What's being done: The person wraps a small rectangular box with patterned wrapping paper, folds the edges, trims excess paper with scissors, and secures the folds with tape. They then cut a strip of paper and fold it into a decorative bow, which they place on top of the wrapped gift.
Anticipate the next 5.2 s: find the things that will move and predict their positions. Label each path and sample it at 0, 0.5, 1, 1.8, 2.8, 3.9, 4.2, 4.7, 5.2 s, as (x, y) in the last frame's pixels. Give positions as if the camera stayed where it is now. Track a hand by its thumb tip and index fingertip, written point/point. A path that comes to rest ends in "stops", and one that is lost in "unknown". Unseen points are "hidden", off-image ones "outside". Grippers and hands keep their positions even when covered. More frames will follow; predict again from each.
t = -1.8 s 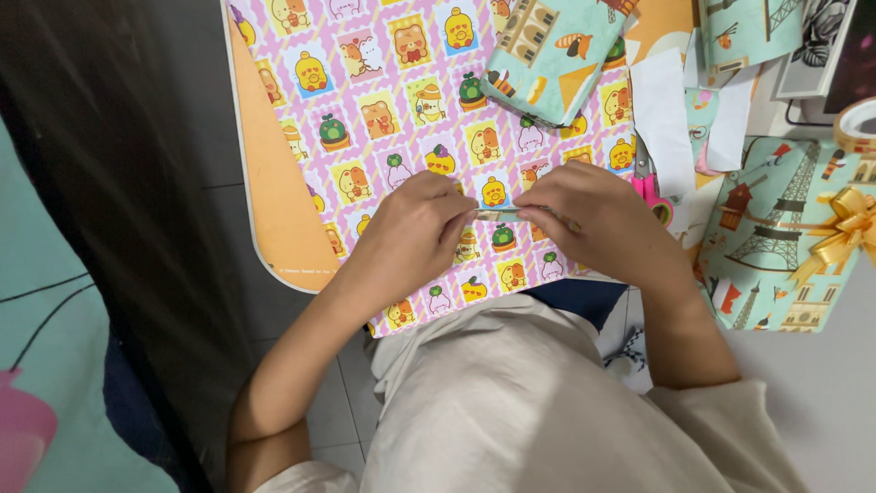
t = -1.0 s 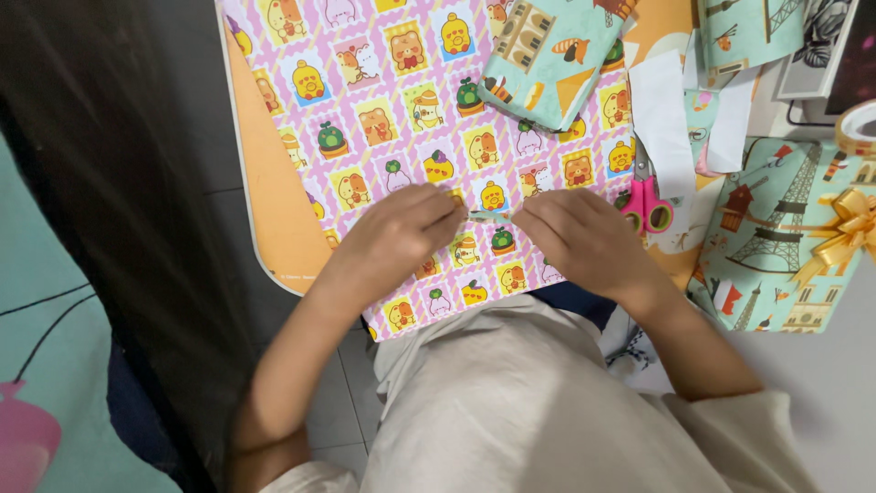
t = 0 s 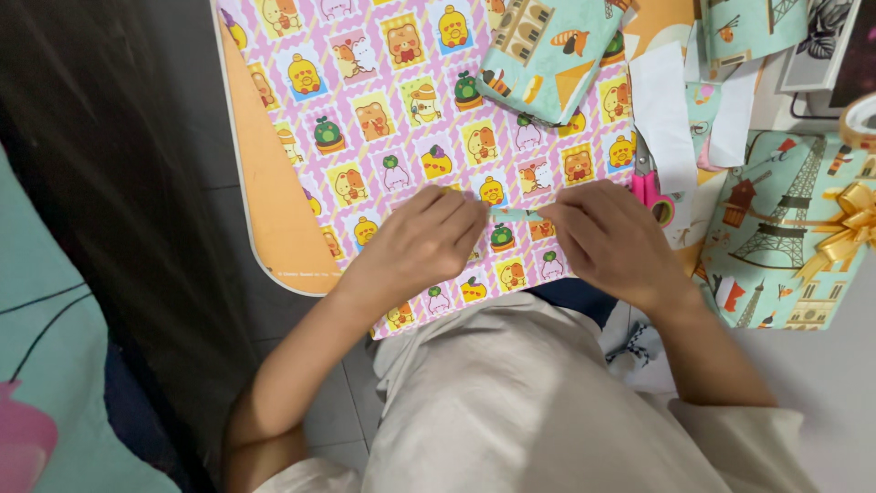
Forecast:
folded strip of mint patterned paper: (504, 215) (498, 213) (488, 212) (484, 208) (507, 205) (541, 185) (546, 186) (563, 185) (571, 195)
left hand: (466, 227)/(475, 210) (443, 238)/(460, 211) (406, 242)/(420, 209) (455, 223)/(459, 197) (504, 212)/(498, 191) (517, 224)/(520, 200) (522, 229)/(524, 206) (523, 228)/(526, 214) (543, 241)/(545, 229)
right hand: (557, 222)/(547, 210) (563, 237)/(547, 212) (569, 235)/(523, 209) (497, 213)/(509, 195) (518, 224)/(527, 208) (533, 239)/(539, 220) (537, 237)/(544, 218) (533, 235)/(547, 216) (574, 207)/(589, 190)

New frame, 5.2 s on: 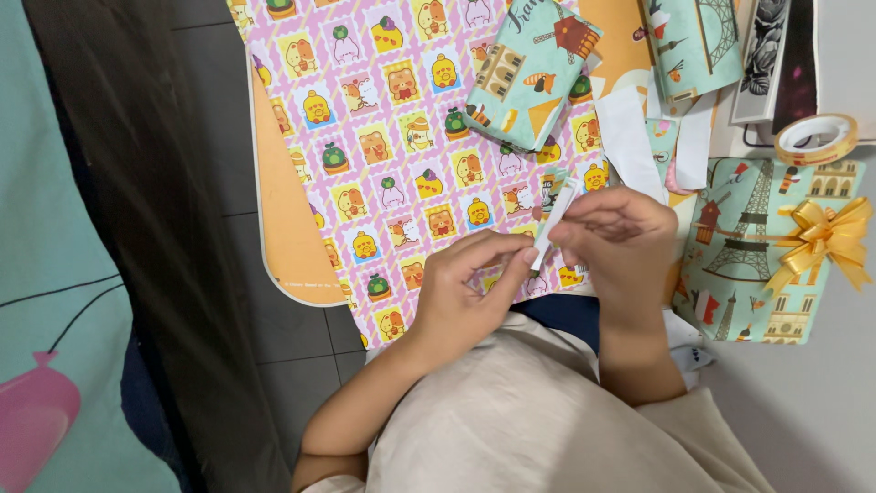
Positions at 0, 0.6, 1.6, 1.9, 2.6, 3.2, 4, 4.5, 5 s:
folded strip of mint patterned paper: (554, 216) (566, 219) (626, 179) (661, 171) (565, 180) (560, 167) (553, 176) (560, 185) (559, 181)
small box wrapped in mint Paris paper: (531, 77) (531, 77) (531, 77) (536, 76) (535, 174) stops
left hand: (529, 257)/(530, 246) (536, 261)/(538, 250) (546, 220)/(519, 140) (550, 147)/(508, 54) (527, 197)/(528, 126) (535, 199)/(535, 184) (532, 200)/(528, 172) (541, 209)/(539, 189) (546, 215)/(546, 193)
right hand: (559, 228)/(573, 212) (557, 228)/(571, 209) (609, 185)/(616, 169) (635, 175)/(659, 149) (546, 199)/(562, 126) (564, 184)/(570, 162) (560, 186)/(575, 169) (560, 193)/(571, 157) (560, 199)/(569, 164)

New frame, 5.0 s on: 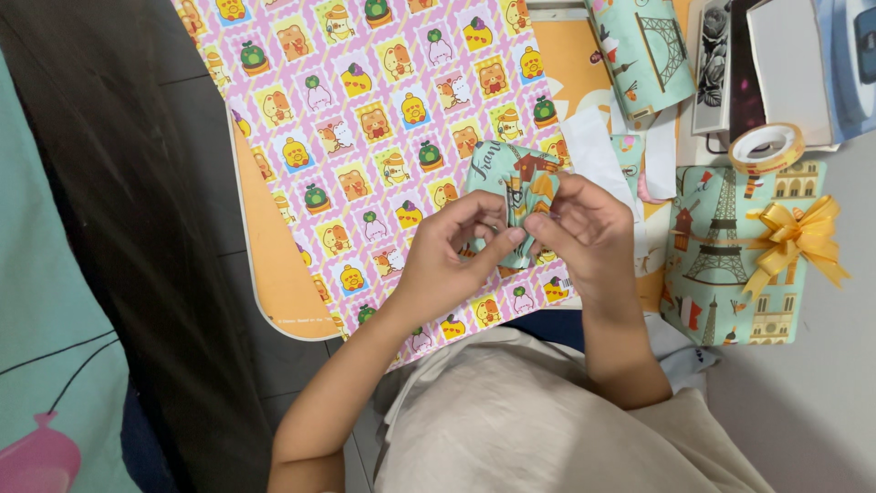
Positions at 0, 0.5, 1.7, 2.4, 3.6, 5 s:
folded strip of mint patterned paper: (531, 205) (538, 220) (546, 237) (548, 241) (517, 204) (515, 157)
left hand: (520, 239)/(519, 218) (524, 254)/(523, 237) (530, 264)/(530, 249) (538, 267)/(534, 253) (510, 238)/(497, 202) (499, 227)/(511, 192)
right hand: (535, 222)/(541, 188) (549, 222)/(545, 193) (556, 237)/(556, 225) (559, 237)/(572, 214) (561, 186)/(557, 164) (528, 147)/(532, 120)

